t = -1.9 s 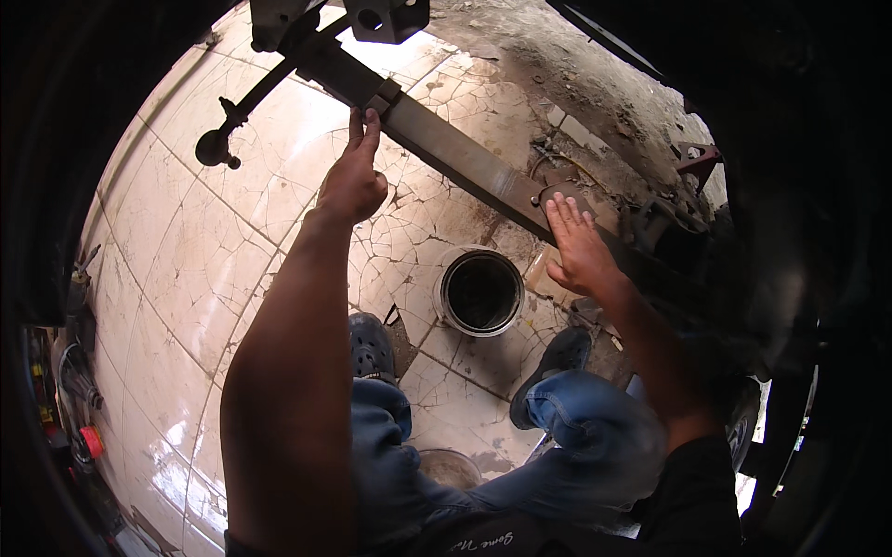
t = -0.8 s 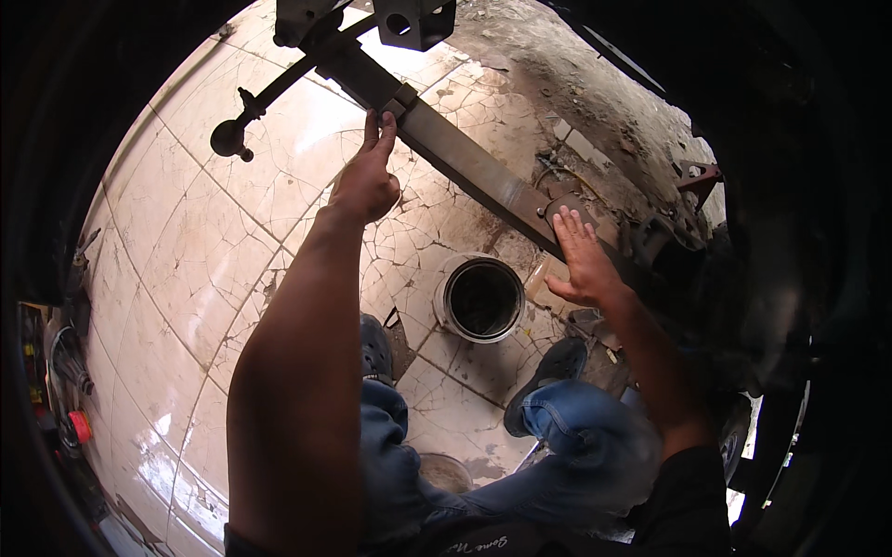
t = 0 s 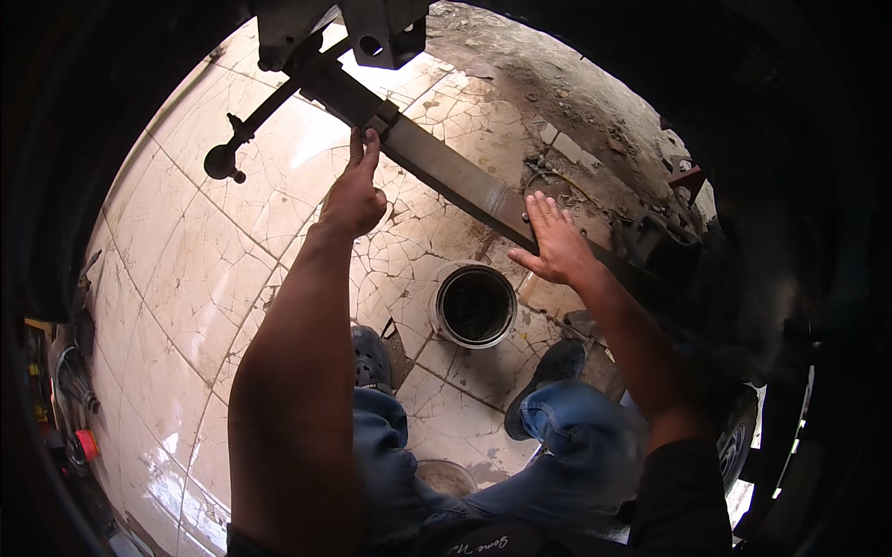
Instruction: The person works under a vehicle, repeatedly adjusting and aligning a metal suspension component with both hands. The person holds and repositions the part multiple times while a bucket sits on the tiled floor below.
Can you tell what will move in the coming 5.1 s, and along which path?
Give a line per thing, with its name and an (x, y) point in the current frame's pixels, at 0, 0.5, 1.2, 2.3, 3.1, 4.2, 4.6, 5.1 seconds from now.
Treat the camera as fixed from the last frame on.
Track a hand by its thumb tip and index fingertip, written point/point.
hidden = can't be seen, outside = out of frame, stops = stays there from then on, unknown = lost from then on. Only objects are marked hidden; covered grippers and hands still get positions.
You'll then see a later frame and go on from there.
right hand: (512, 254)/(534, 198) (509, 250)/(530, 196) (515, 255)/(534, 205) (519, 272)/(537, 218) (514, 259)/(528, 205) (517, 247)/(530, 204) (517, 252)/(531, 204) (520, 259)/(534, 210)

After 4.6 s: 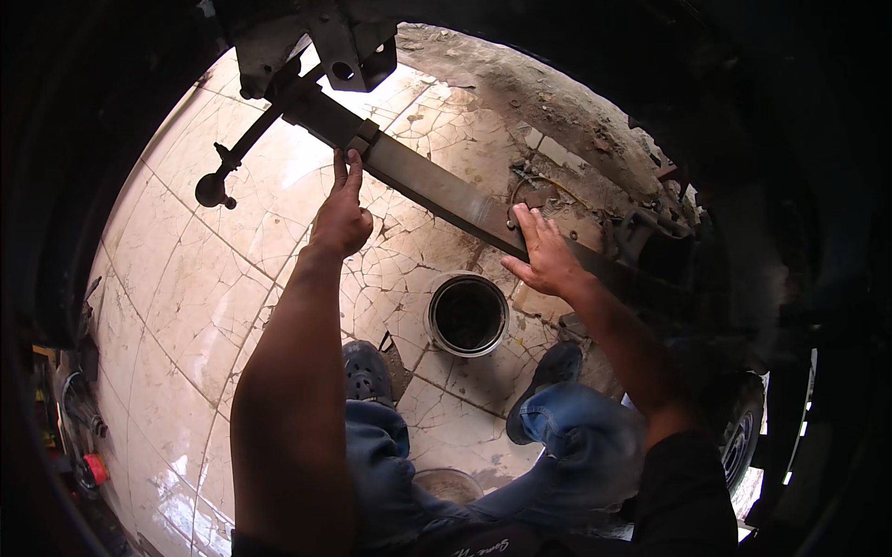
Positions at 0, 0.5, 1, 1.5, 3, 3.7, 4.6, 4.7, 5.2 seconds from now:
brown sandpaper sheet: (528, 223) (533, 226) (544, 224) (541, 225) (545, 226) (547, 235) (502, 217) (515, 229) (507, 222)
right hand: (504, 259)/(516, 210) (508, 265)/(519, 216) (509, 275)/(522, 222) (511, 272)/(521, 220) (515, 285)/(525, 230) (540, 266)/(529, 239) (496, 271)/(489, 225) (510, 281)/(502, 236) (504, 277)/(496, 232)

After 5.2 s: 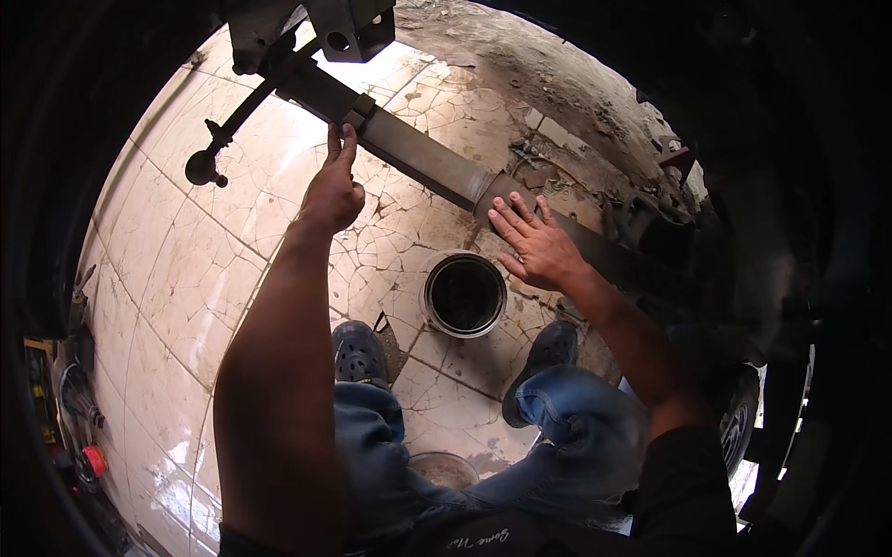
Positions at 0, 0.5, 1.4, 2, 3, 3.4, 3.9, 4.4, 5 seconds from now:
brown sandpaper sheet: (506, 202) (509, 207) (502, 217) (489, 201) (502, 213) (514, 223) (501, 216) (516, 219) (510, 219)
right hand: (502, 258)/(495, 212) (500, 259)/(498, 212) (498, 280)/(491, 227) (479, 268)/(477, 211) (492, 278)/(490, 220) (506, 289)/(500, 234) (488, 277)/(490, 219) (504, 280)/(505, 225) (502, 282)/(499, 227)

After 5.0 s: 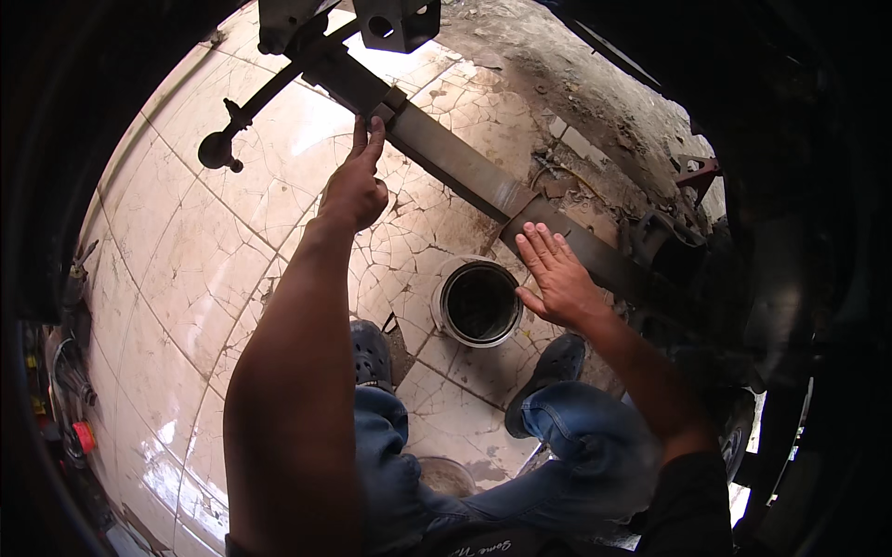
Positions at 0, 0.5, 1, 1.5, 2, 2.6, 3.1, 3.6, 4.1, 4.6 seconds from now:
brown sandpaper sheet: (535, 227) (543, 231) (545, 233) (553, 238) (545, 232) (545, 235) (528, 223) (519, 214) (543, 229) (527, 215)
left hand: (366, 184)/(377, 117) (368, 180)/(378, 114) (389, 183)/(378, 113) (381, 183)/(375, 112) (381, 185)/(375, 113) (374, 182)/(377, 111) (372, 183)/(372, 114) (381, 179)/(375, 111) stops
right hand: (521, 291)/(523, 235) (526, 291)/(529, 236) (528, 292)/(532, 238) (538, 293)/(542, 240) (535, 291)/(533, 241) (533, 288)/(533, 241) (512, 276)/(514, 227) (501, 263)/(506, 219) (520, 266)/(526, 221) (513, 273)/(514, 224)

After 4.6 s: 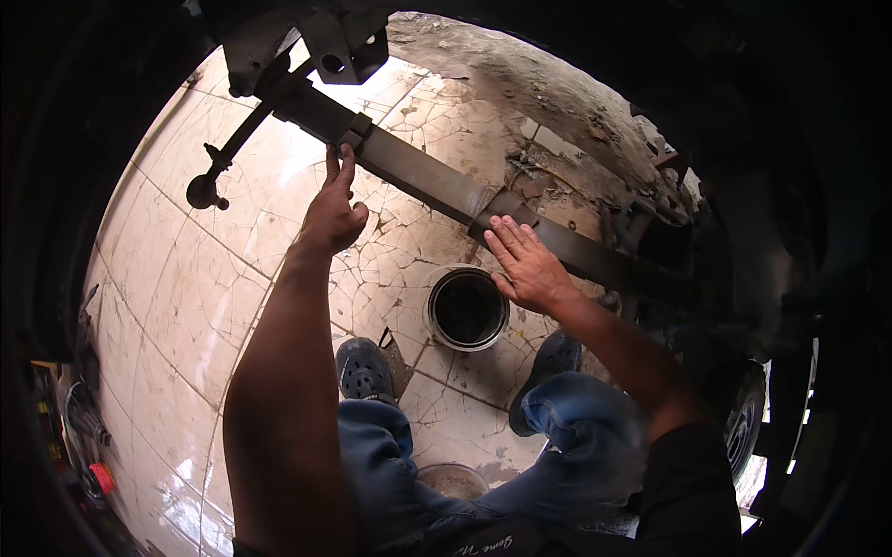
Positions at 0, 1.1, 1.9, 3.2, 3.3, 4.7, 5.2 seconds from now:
brown sandpaper sheet: (502, 220) (499, 207) (506, 203) (494, 203) (507, 200) stops
right hand: (495, 277)/(490, 230) (471, 256)/(485, 205) (471, 242)/(497, 190) (466, 248)/(486, 195) (470, 241)/(494, 190) (479, 238)/(497, 193) (478, 236)/(499, 189)

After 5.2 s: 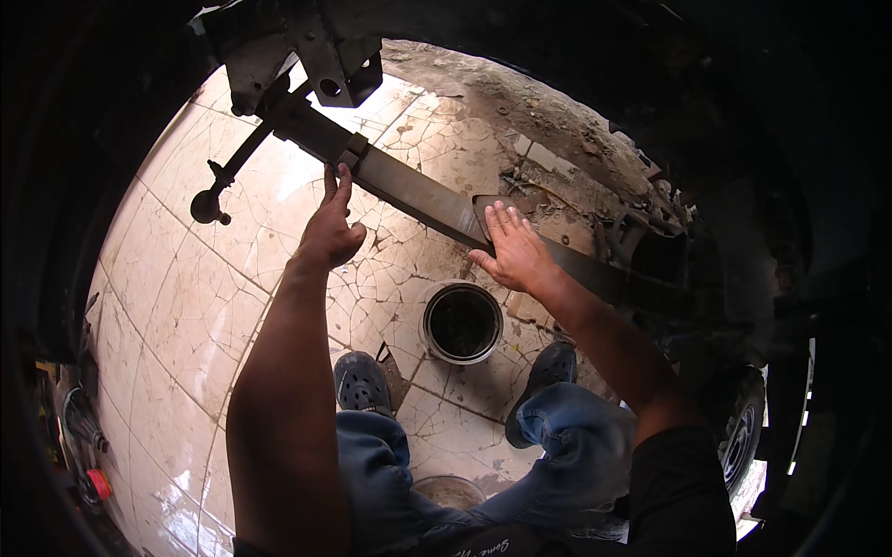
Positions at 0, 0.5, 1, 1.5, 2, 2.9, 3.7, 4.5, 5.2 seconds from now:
brown sandpaper sheet: (499, 219) (475, 226) (474, 227) (486, 217) (502, 222) (523, 242) (529, 235) (517, 242) (511, 242)
right hand: (470, 253)/(491, 207) (451, 285)/(465, 228) (440, 280)/(462, 227) (447, 255)/(477, 209) (482, 257)/(495, 212) (497, 292)/(515, 242) (499, 281)/(519, 232) (489, 292)/(509, 240) (487, 292)/(508, 240)

